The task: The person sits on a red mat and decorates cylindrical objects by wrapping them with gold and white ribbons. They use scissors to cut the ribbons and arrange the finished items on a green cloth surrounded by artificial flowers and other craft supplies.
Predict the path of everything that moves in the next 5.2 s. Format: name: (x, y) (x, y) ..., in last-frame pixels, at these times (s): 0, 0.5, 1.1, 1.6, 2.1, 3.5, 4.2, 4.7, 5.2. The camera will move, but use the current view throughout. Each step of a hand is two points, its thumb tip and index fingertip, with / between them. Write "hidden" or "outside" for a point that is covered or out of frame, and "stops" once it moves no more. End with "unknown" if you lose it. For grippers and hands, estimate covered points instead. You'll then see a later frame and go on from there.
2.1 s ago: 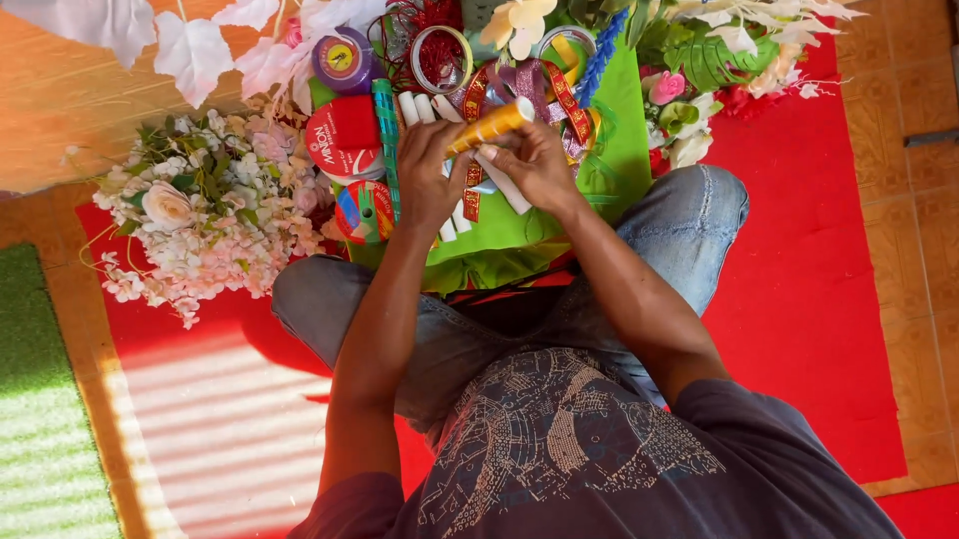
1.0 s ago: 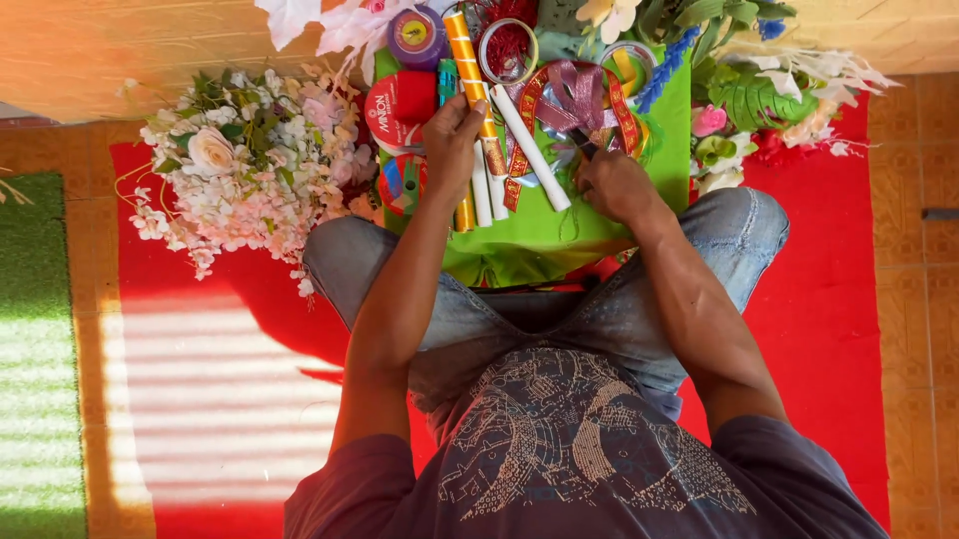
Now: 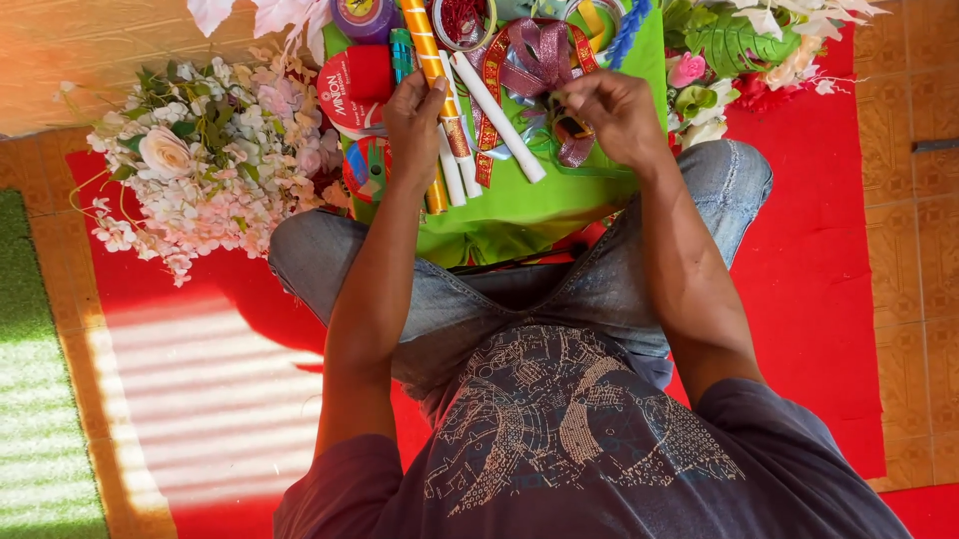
gold ribbon-wrapped tube: (436, 72) (441, 72) (402, 63) (406, 62) (406, 66) (415, 73) (416, 75) (422, 75) (442, 84)
pink glitter ribbon: (541, 63) (541, 63) (541, 63) (536, 55) (536, 48) hidden hidden (539, 95) (529, 105)
small black scissors: (566, 117) (568, 114) (562, 112) (549, 111) (532, 111) (532, 111) hidden hidden hidden
left hand: (443, 81)/(442, 70) (447, 83)/(444, 72) (407, 72)/(406, 60) (411, 70)/(410, 60) (408, 68)/(411, 61) (412, 69)/(415, 60) (411, 71)/(414, 61) (404, 73)/(437, 57) (428, 74)/(463, 64)
right hand: (570, 96)/(561, 97) (610, 104)/(600, 107) (599, 107)/(590, 110) (534, 115)/(528, 106) (547, 68)/(530, 80) unknown

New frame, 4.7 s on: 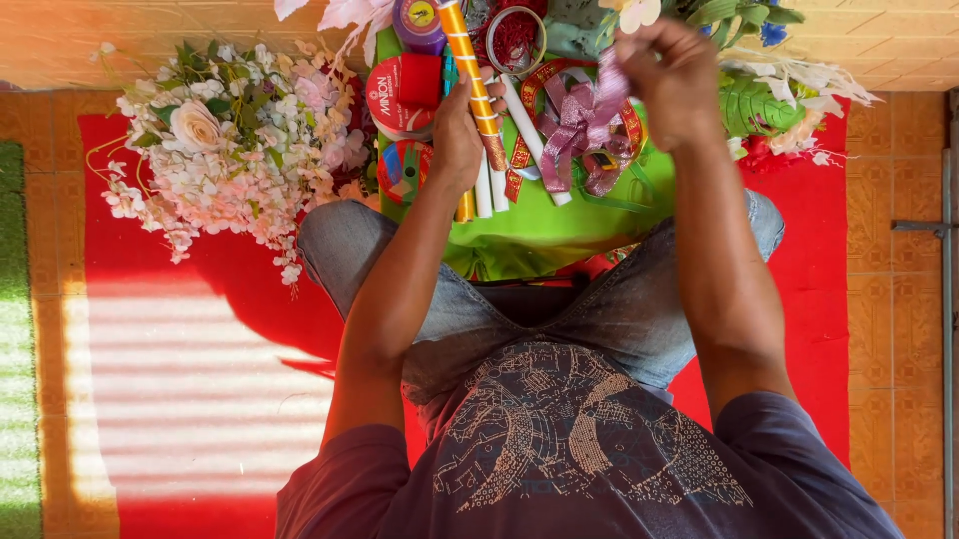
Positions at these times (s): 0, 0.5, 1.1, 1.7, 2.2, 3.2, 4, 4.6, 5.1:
gold ribbon-wrapped tube: (475, 84) (493, 94) (506, 104) (499, 114) (535, 105) (498, 99) (489, 135) (492, 130) (479, 125)
pink glitter ribbon: (578, 120) (567, 127) (567, 120) (558, 129) (563, 136) (564, 124) (562, 119) (561, 124) (571, 125)
left hand: (461, 79)/(490, 69) (483, 83)/(514, 80) (501, 94)/(526, 92) (487, 85)/(520, 97) (540, 127)/(530, 118) (511, 103)/(499, 90) (500, 124)/(483, 114) (501, 118)/(494, 108) (489, 107)/(483, 101)
right hand: (617, 44)/(622, 44) (563, 68)/(568, 76) (579, 46)/(589, 79) (575, 96)/(576, 85) (579, 83)/(581, 60) (598, 74)/(593, 62) (556, 123)/(556, 117) (565, 121)/(560, 129) (664, 98)/(653, 102)

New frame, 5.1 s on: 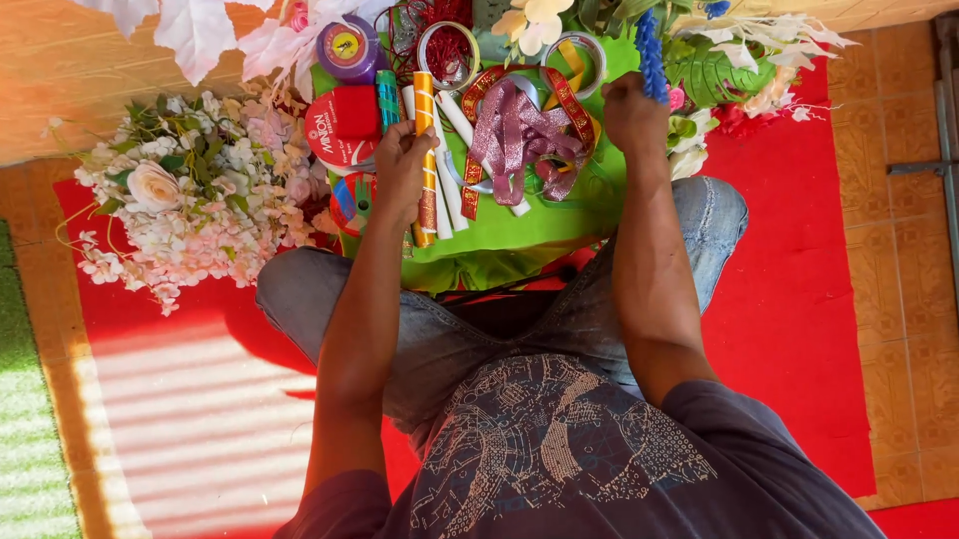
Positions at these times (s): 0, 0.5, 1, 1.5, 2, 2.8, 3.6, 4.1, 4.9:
right hand: (616, 87)/(606, 93) (617, 84)/(617, 83) (618, 85)/(612, 81) (624, 76)/(618, 81) (626, 87)/(614, 85) (629, 84)/(614, 80) (620, 95)/(614, 102) (522, 152)/(509, 139) (492, 202)/(496, 185)

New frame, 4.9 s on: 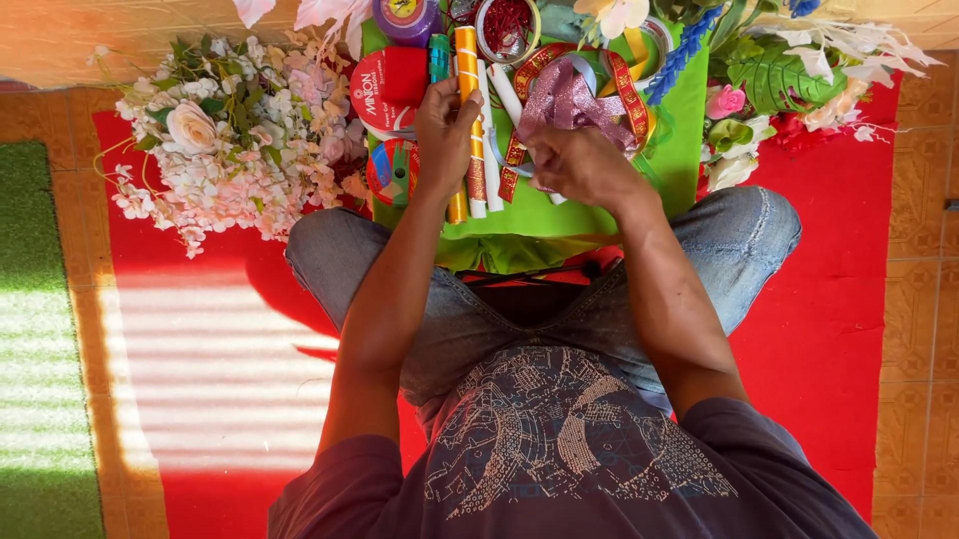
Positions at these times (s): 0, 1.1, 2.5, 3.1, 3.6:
gold ribbon-wrapped tube: (472, 120) (502, 147) (467, 126) (476, 133) (507, 116)
pink glitter ribbon: (566, 105) (552, 106) (533, 121) (528, 130) (546, 108)
left hand: (478, 93)/(470, 81) (525, 122)/(534, 123) (496, 99)/(479, 106) (511, 114)/(491, 115) (538, 144)/(521, 139)
right hand: (532, 187)/(538, 169) (550, 117)/(567, 64) (545, 151)/(540, 73) (549, 149)/(554, 81) (563, 109)/(577, 49)

